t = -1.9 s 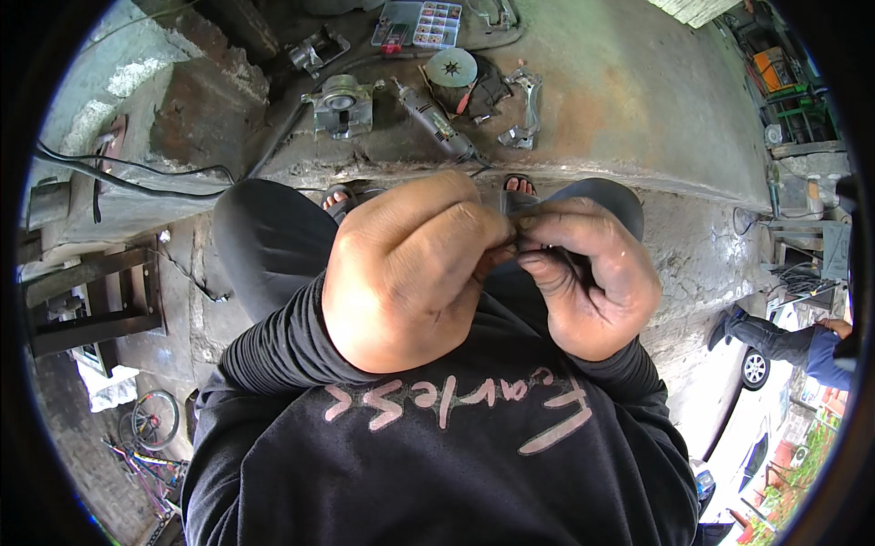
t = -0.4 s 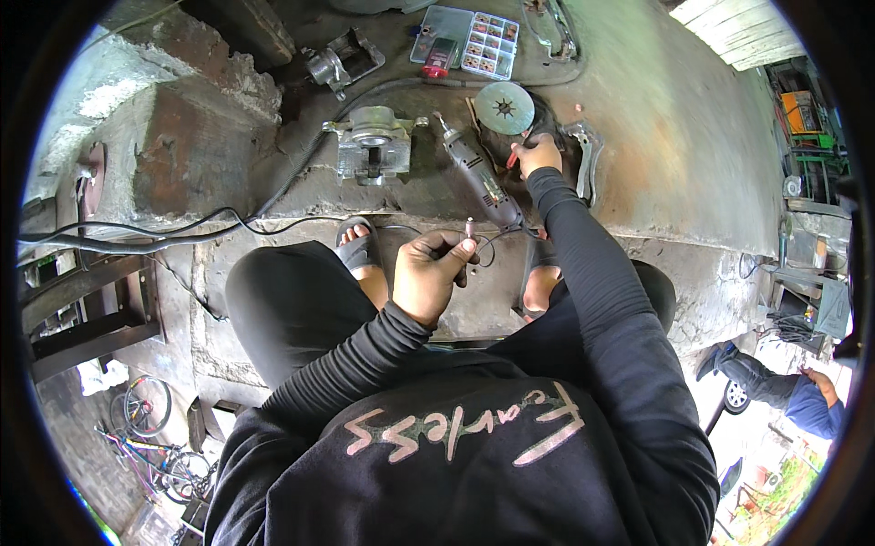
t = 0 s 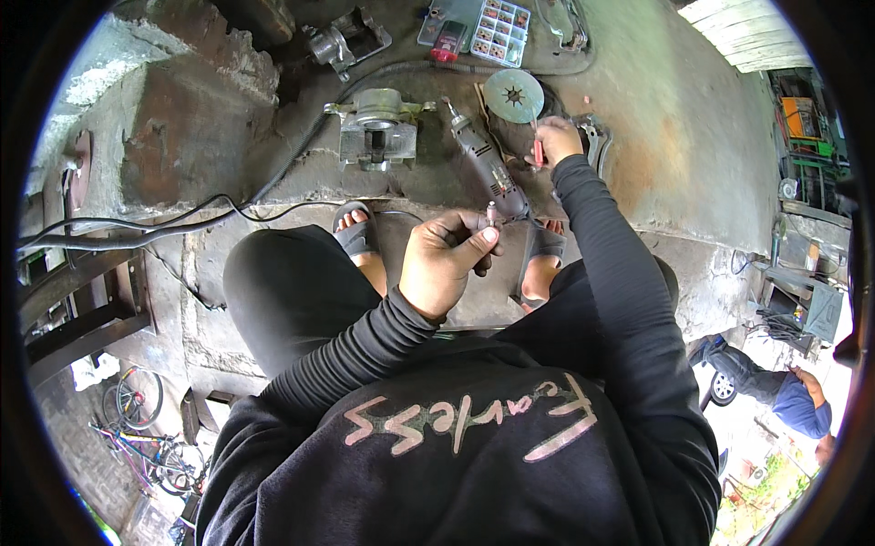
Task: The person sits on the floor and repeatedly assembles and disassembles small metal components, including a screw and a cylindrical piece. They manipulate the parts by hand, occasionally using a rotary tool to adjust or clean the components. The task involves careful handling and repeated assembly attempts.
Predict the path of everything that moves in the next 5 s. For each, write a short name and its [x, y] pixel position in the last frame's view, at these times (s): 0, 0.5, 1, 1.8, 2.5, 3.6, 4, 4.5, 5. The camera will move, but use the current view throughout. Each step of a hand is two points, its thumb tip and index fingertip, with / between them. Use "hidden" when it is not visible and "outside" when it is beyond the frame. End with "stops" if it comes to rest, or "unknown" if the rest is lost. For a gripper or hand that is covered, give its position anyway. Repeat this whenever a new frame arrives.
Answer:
small sanding drum bit on metal mandrel: [491, 217] [462, 192] hidden hidden [441, 200] hidden hidden hidden hidden
red-handled screwdriver: [537, 145] [504, 187] [467, 174] [467, 179] [453, 209] [459, 197] hidden hidden hidden
left hand: [492, 232]/[493, 232] [467, 204]/[460, 196] [444, 186]/[445, 171] [446, 182]/[445, 182] [436, 190]/[439, 183] [446, 185]/[444, 186] [453, 183]/[448, 183] stops
right hand: [533, 130]/[531, 128] [510, 200]/[496, 176] [453, 183]/[455, 177] [456, 182]/[452, 178] [457, 212]/[454, 192] [463, 201]/[452, 189] [467, 197]/[455, 184] stops

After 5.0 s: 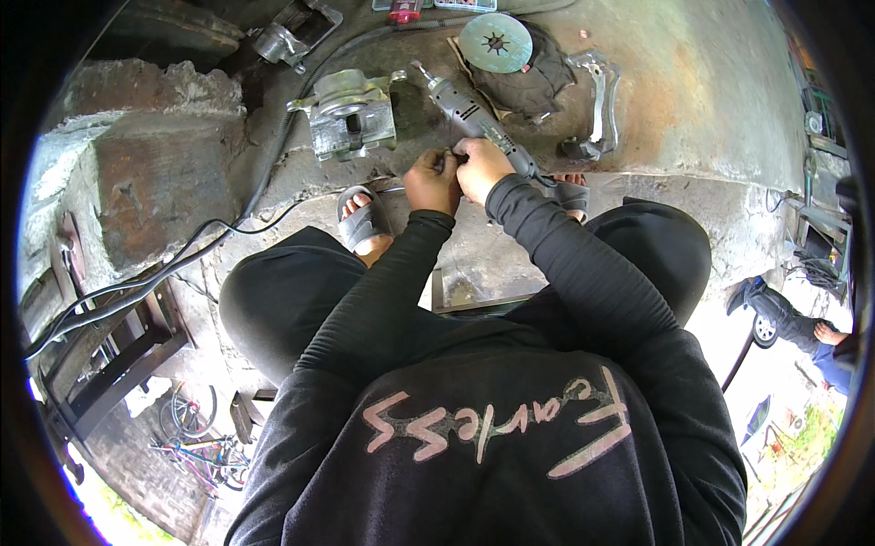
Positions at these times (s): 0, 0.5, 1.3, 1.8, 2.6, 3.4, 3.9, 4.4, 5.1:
small sanding drum bit on metal mandrel: hidden hidden hidden [522, 134] [626, 542] [604, 462] [612, 448] [597, 500] [581, 516]
left hand: [450, 153]/[445, 155] [450, 151]/[445, 156] [431, 136]/[437, 137] [433, 119]/[513, 115] outside [599, 492]/[613, 481] [607, 478]/[621, 464] [603, 488]/[602, 465] [570, 502]/[576, 493]
right hand: [465, 164]/[454, 150] [463, 164]/[453, 150] [516, 103]/[511, 89] [585, 153]/[564, 124] [632, 527]/[635, 522] [606, 448]/[578, 441] [608, 443]/[584, 429] [591, 505]/[638, 526] [569, 523]/outside

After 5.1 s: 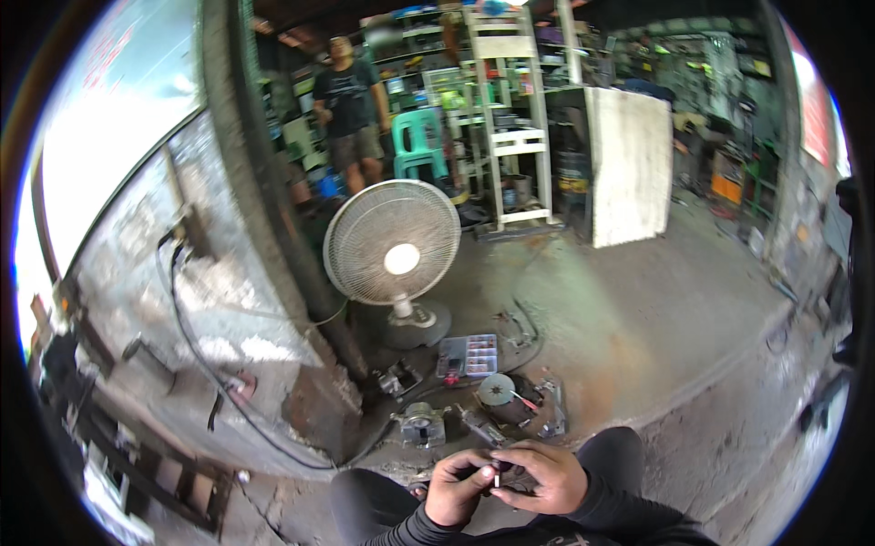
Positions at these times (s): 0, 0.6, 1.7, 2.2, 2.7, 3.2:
small sanding drum bit on metal mandrel: [496, 475] [478, 486] [510, 473] [511, 450] [507, 437] hidden
left hand: [488, 469]/[492, 468] [464, 475]/[462, 476] [506, 475]/[497, 471] [510, 441]/[513, 449] [499, 431]/[508, 439] [485, 464]/[486, 472]
right hand: [496, 490]/[496, 451] [481, 507]/[490, 458] [504, 497]/[507, 452] [513, 466]/[513, 429] [509, 445]/[509, 421] [536, 445]/[540, 442]

